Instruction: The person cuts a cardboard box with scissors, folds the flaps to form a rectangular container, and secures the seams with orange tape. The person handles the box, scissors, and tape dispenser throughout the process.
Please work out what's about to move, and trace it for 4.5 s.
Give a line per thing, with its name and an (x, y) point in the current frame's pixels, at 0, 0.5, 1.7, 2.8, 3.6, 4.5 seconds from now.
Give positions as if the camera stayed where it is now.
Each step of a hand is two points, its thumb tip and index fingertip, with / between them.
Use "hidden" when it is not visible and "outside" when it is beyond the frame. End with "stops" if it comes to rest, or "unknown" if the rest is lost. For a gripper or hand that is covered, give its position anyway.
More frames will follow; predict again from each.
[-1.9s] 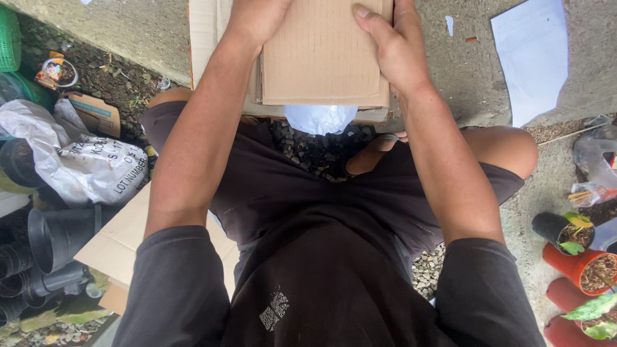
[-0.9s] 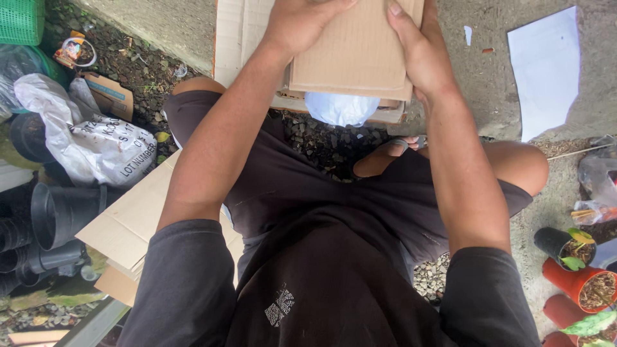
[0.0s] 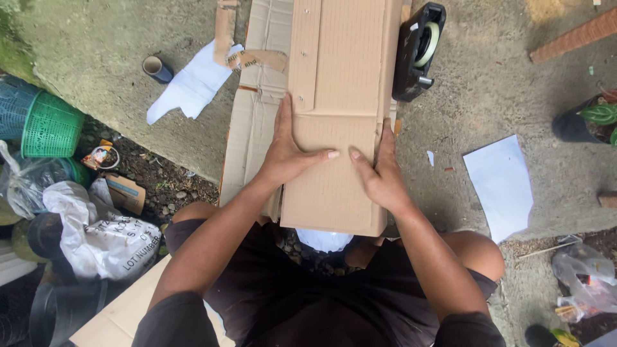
long brown cardboard box: (342, 67) (344, 52) (356, 32) (346, 33) (359, 32) (344, 38)
left hand: (336, 155)/(281, 94) (341, 135)/(286, 69) (325, 53)/(299, 24) (323, 77)/(299, 63) (334, 84)/(304, 56) (350, 77)/(298, 25)
right hand: (354, 153)/(389, 122) (355, 103)/(390, 76) (374, 47)/(404, 30) (380, 43)/(402, 24) (388, 53)/(395, 34) (360, 64)/(387, 49)

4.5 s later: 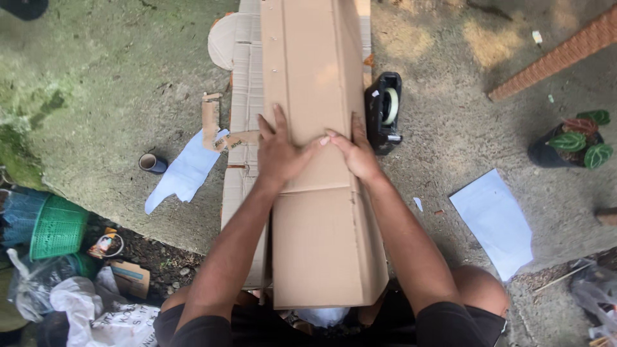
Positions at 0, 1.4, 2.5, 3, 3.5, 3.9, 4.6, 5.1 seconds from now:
long brown cardboard box: (313, 111) (313, 165) (315, 178) (314, 165) (317, 174) (315, 160) (314, 132) (310, 125)
left hand: (324, 144)/(271, 107) (298, 184)/(254, 143) (264, 195)/(264, 168) (280, 196)/(269, 168) (283, 204)/(267, 173) (282, 204)/(265, 173) (280, 157)/(261, 133) (296, 165)/(253, 136)
right hand: (331, 131)/(354, 111) (354, 205)/(355, 181) (347, 201)/(359, 164) (355, 196)/(365, 162) (348, 209)/(364, 169) (342, 210)/(362, 169) (336, 206)/(357, 166) (315, 168)/(348, 129)

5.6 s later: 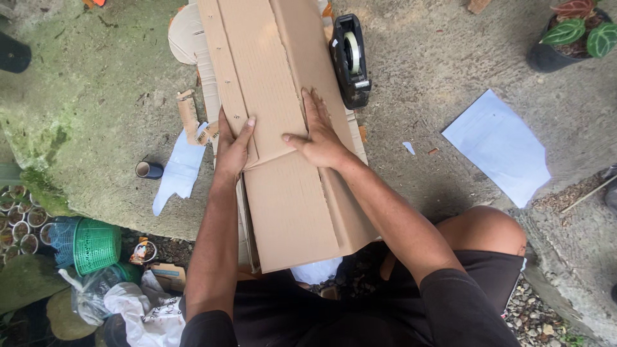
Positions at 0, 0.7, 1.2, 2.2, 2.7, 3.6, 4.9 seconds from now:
long brown cardboard box: (275, 101) (277, 103) (277, 112) (288, 127) (289, 134) (287, 136) (277, 43)
left hand: (253, 119)/(227, 101) (253, 94)/(217, 79) (256, 98)/(217, 81) (286, 138)/(231, 100) (279, 140)/(227, 105) (283, 137)/(228, 98) (322, 136)/(275, 107)
right hand: (283, 138)/(307, 87) (287, 105)/(308, 65) (283, 113)/(307, 64) (327, 164)/(336, 139) (340, 190)/(350, 171) (339, 194)/(351, 173) (256, 81)/(292, 18)

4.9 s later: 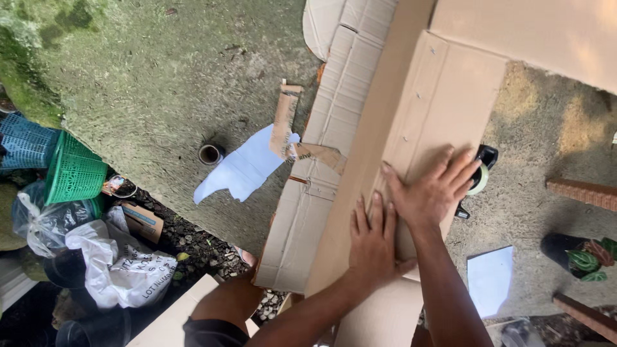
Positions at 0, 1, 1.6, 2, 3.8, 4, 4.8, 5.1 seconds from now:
long brown cardboard box: (429, 154) (432, 160) (425, 163) (411, 165) (413, 183) (408, 189) (393, 177) (395, 179)
orange and blue handheld tape dispenser: hidden hidden hidden hidden hidden hidden (300, 206) (309, 187)
left hand: (415, 263)/(388, 205) (391, 239)/(363, 184) (324, 123)/(319, 103) (294, 241)/(289, 222) unknown
right hand: (385, 166)/(457, 145) (391, 182)/(472, 163) (381, 188)/(453, 172) (366, 177)/(444, 163) (364, 231)/(440, 206) (356, 214)/(435, 194) (357, 162)/(437, 146) (363, 168)/(442, 150)

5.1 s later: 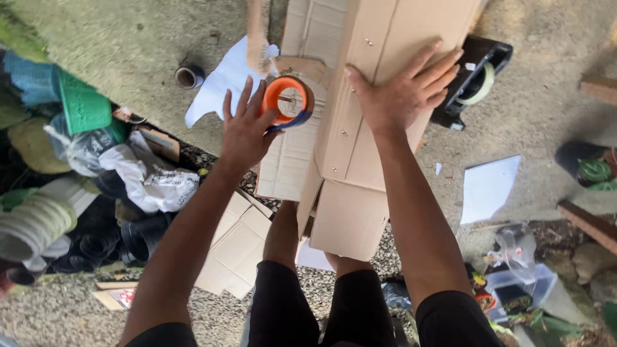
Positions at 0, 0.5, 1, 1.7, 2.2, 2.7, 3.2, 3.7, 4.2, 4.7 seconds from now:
long brown cardboard box: (386, 87) (399, 79) (398, 79) (389, 87) (398, 77) (392, 52) (398, 54) (385, 65) (392, 57) (393, 60)
orange and blue handheld tape dispenser: (286, 102) (304, 88) (287, 60) stops
black desktop tape dispenser: (472, 82) (472, 82) (472, 82) (475, 76) (466, 72) (482, 54) (537, 34) stops
left hand: (280, 134)/(275, 117) (291, 95)/(296, 92) (396, 129)/(342, 92) (421, 135)/(367, 86) (422, 131)/(368, 85) (426, 108)/(363, 63) (417, 115)/(341, 73) (385, 50)/(317, 36) (409, 61)/(327, 31) (427, 64)/(336, 21)
right hand: (351, 75)/(443, 45) (362, 72)/(458, 39) (355, 63)/(449, 32) (446, 83)/(472, 67) (442, 85)/(491, 76) (463, 59)/(505, 57) (490, 29)/(562, 10) (450, 16)/outside (454, 13)/outside (438, 11)/outside

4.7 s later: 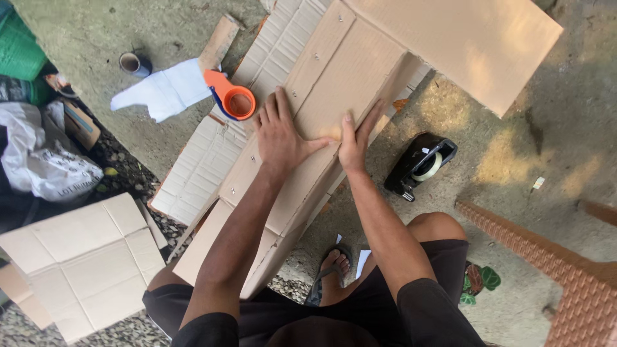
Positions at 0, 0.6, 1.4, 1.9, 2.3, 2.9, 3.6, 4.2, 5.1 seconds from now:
long brown cardboard box: (313, 135) (323, 111) (315, 96) (307, 122) (307, 125) (308, 127) (309, 124) (316, 125) (312, 136)
orange and blue handheld tape dispenser: (230, 96) (230, 96) (210, 72) (319, 86) (318, 89) (303, 83) (283, 85) (271, 90) (276, 98)
left hand: (336, 147)/(277, 88) (341, 167)/(301, 99) (351, 158)/(324, 102) (344, 164)/(296, 98) (344, 166)/(293, 103) (249, 58)/(290, 76) (273, 68)/(278, 76) (279, 83)/(281, 80) (317, 170)/(270, 112)
right hand: (350, 112)/(384, 99) (365, 98)/(400, 87) (221, 82)/(231, 71) (341, 99)/(338, 76) (330, 106)/(341, 85) (316, 100)/(327, 79) (295, 104)/(319, 77) (281, 105)/(303, 89) (285, 113)/(310, 85)

